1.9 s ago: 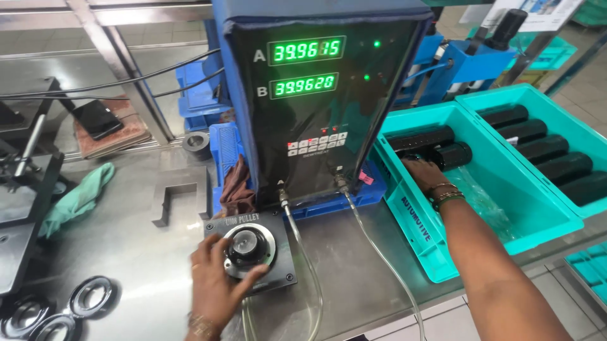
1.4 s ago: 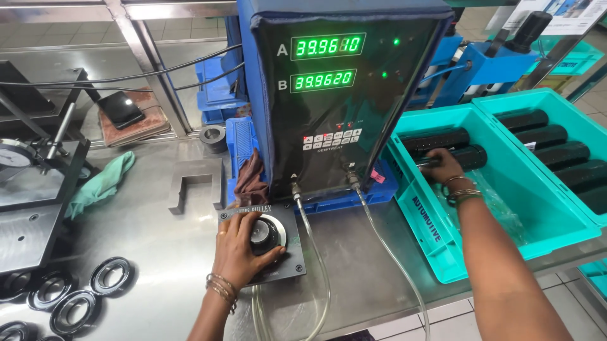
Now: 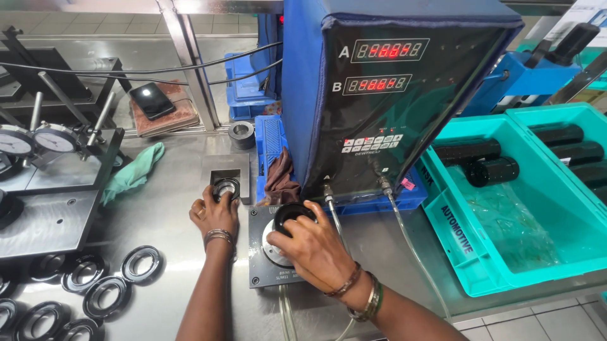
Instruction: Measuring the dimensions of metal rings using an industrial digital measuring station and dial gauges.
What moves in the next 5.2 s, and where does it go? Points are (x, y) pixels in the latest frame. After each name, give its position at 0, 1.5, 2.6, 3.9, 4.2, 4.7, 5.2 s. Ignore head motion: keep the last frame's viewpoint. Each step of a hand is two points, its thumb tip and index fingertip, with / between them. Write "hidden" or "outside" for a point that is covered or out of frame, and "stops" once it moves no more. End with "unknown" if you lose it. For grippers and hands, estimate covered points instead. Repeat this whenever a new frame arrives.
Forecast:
black metal ring: (226, 189) (125, 278) stops
black metal ring: (292, 218) (293, 236) (225, 198) (118, 290) stops
black metal ring: hidden (374, 225) (289, 233) (292, 237) (292, 236) (226, 219) (228, 190)
black metal ring: hidden hidden hidden (361, 226) (353, 224) (288, 240) (291, 236)
left hand: (237, 202)/(232, 196) (303, 257)/(291, 214) (242, 208)/(231, 202) (306, 261)/(289, 215) (311, 252)/(290, 215) (245, 224)/(223, 231) (234, 205)/(228, 195)
right hand: (284, 248)/(273, 238) (379, 218)/(384, 209) (287, 252)/(282, 241) (345, 228)/(364, 223) (344, 225)/(358, 220) (280, 265)/(278, 238) (502, 149)/(506, 146)

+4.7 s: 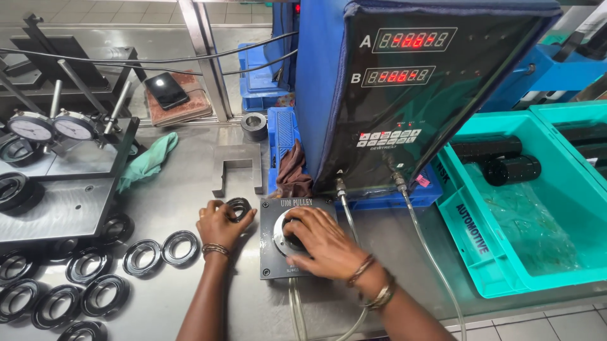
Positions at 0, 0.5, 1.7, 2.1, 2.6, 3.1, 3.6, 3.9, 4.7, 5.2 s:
black metal ring: (237, 209) (239, 180) (155, 235) stops
black metal ring: (299, 232) (302, 228) (302, 228) (305, 232) (303, 232) (226, 208) (230, 204) (233, 183) (231, 198) (230, 208)
black metal ring: hidden hidden (507, 186) (521, 194) (408, 230) (307, 222) (292, 210) (296, 229) stops
black metal ring: hidden hidden hidden hidden hidden hidden hidden (329, 242) (393, 232) (399, 237)
U-shaped steel gauge block: (237, 164) (237, 164) (237, 164) (237, 164) (237, 164) (237, 164) (237, 164) (237, 164) (227, 188) (235, 188)
left hand: (255, 214)/(233, 220) (245, 195)/(239, 186) (286, 235)/(264, 217) (314, 253)/(311, 214) (323, 253)/(304, 209) (248, 207)/(222, 223) (246, 215)/(237, 209) (244, 199)/(240, 186) (263, 172)/(253, 151) (252, 225)/(235, 210)
right hand: (290, 257)/(289, 229) (524, 145)/(528, 141) (508, 174)/(523, 173) (550, 202)/(563, 199) (423, 236)/(432, 213) (297, 241)/(300, 215) (293, 238)/(275, 238) (313, 248)/(316, 230) (387, 231)/(398, 218) (395, 233)/(407, 218)

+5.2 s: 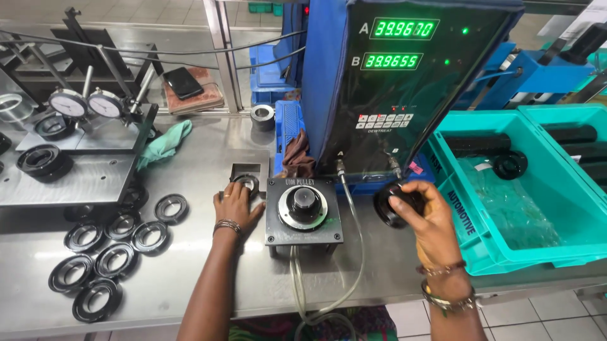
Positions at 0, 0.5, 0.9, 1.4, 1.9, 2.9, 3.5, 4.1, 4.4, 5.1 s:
black metal ring: (245, 185) (204, 244) stops
black metal ring: (303, 204) (311, 202) (311, 200) (318, 201) (309, 202) (248, 192) (223, 227) (134, 230) stops
black metal ring: (398, 204) (369, 197) (409, 207) (418, 217) (386, 201) (304, 196) (310, 205) (313, 204) (305, 186) (246, 191)
black metal ring: hidden hidden hidden hidden hidden hidden (372, 193) (385, 194) (350, 185) (304, 206)
left hand: (264, 204)/(248, 190) (327, 207)/(303, 178) (319, 213)/(315, 185) (326, 213)/(325, 188) (324, 217)/(308, 185) (263, 204)/(254, 195) (232, 224)/(224, 217) (328, 221)/(310, 185) (321, 195)/(300, 175) (258, 207)/(251, 197)
right hand: (395, 202)/(406, 189) (370, 197)/(374, 186) (408, 205)/(414, 195) (411, 216)/(419, 205) (382, 203)/(387, 189) (306, 217)/(289, 212) (379, 192)/(383, 179) (387, 188)/(396, 186) (347, 179)/(356, 178) (414, 148)/(420, 147)

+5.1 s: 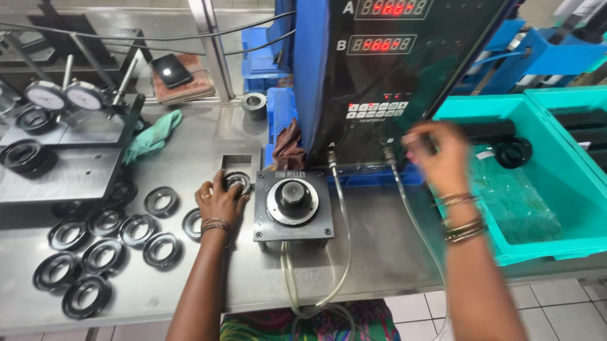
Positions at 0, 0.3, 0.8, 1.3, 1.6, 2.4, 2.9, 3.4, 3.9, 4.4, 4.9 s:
black metal ring: (236, 184) (239, 170) (237, 191) (179, 222) (155, 218) (148, 219) stops
black metal ring: (292, 198) (292, 198) (292, 198) (292, 198) (292, 198) (298, 196) (227, 205) (235, 185) (237, 182) (235, 202) (166, 240)
black metal ring: hidden hidden hidden (511, 177) (552, 141) (373, 183) (283, 203) (294, 198) (294, 198) (294, 198) (301, 193)
black metal ring: hidden hidden hidden (521, 151) (521, 151) (521, 151) (521, 151) (519, 153) (518, 154) (568, 119) (368, 160)
left hand: (249, 200)/(242, 189) (251, 189)/(239, 180) (255, 202)/(239, 193) (201, 224)/(173, 226) (178, 212)/(157, 212) (316, 211)/(297, 180) (243, 208)/(222, 212) (248, 199)/(242, 189) (252, 193)/(243, 185) (253, 205)/(241, 203) (322, 207)/(300, 176)
right hand: (408, 137)/(414, 135) (501, 130)/(511, 128) (483, 157)/(502, 137) (503, 166)/(509, 177) (575, 123)/(551, 140) (371, 177)/(372, 171) (269, 213)/(275, 188) (549, 126)/(536, 125) (564, 168)/(530, 165) outside/(601, 119) (380, 146)/(372, 138)

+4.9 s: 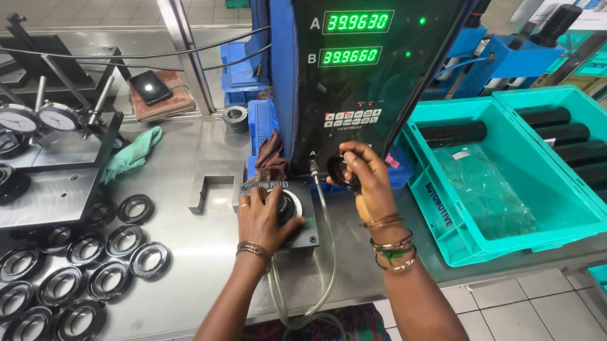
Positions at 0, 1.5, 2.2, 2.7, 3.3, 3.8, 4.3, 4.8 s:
black metal ring: (280, 207) (217, 194) (220, 204) (221, 218) (179, 235) (145, 229) stops
black metal ring: (343, 170) (275, 208) (275, 208) (275, 208) (275, 208) (275, 206) (214, 185) (204, 217)
black metal ring: hidden hidden hidden hidden (471, 134) (387, 195) (292, 191) (260, 209)
left hand: (301, 220)/(277, 189) (231, 208)/(226, 200) (235, 221)/(220, 211) (237, 224)/(225, 219) (199, 239)/(179, 238) (298, 224)/(265, 188) (237, 187)/(209, 181) (224, 226)/(208, 219)
right hand: (352, 156)/(344, 148) (440, 114)/(445, 113) (422, 142)/(422, 135) (419, 149)/(421, 138) (480, 127)/(485, 125) (406, 184)/(410, 173) (277, 205)/(286, 181) (254, 218)/(250, 203)

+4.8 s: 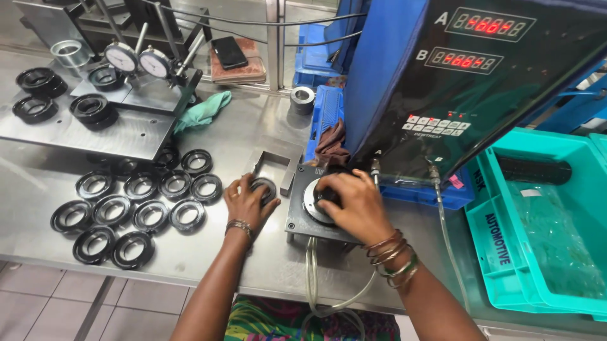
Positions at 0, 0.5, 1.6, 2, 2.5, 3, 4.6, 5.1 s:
black metal ring: (263, 189) (271, 180) (209, 213) (186, 208) stops
black metal ring: (327, 196) (331, 201) (331, 201) (331, 201) (319, 166) (279, 204) (213, 221) (213, 221)
black metal ring: hidden (389, 206) (393, 195) (397, 201) (359, 198) (341, 203) (269, 213) (275, 190)
black metal ring: hidden hidden hidden hidden hidden (372, 191) (321, 205) (327, 210)
left hand: (279, 203)/(266, 192) (283, 199)/(268, 188) (228, 220)/(199, 209) (304, 210)/(283, 177) (339, 173)/(313, 148) (291, 217)/(282, 203) (282, 219)/(266, 211) (282, 211)/(271, 200)
right hand: (321, 204)/(323, 189) (376, 205)/(386, 191) (393, 197)/(400, 186) (398, 197)/(403, 188) (350, 200)/(354, 189) (367, 190)/(374, 178) (314, 214)/(324, 199) (544, 150)/(542, 149)

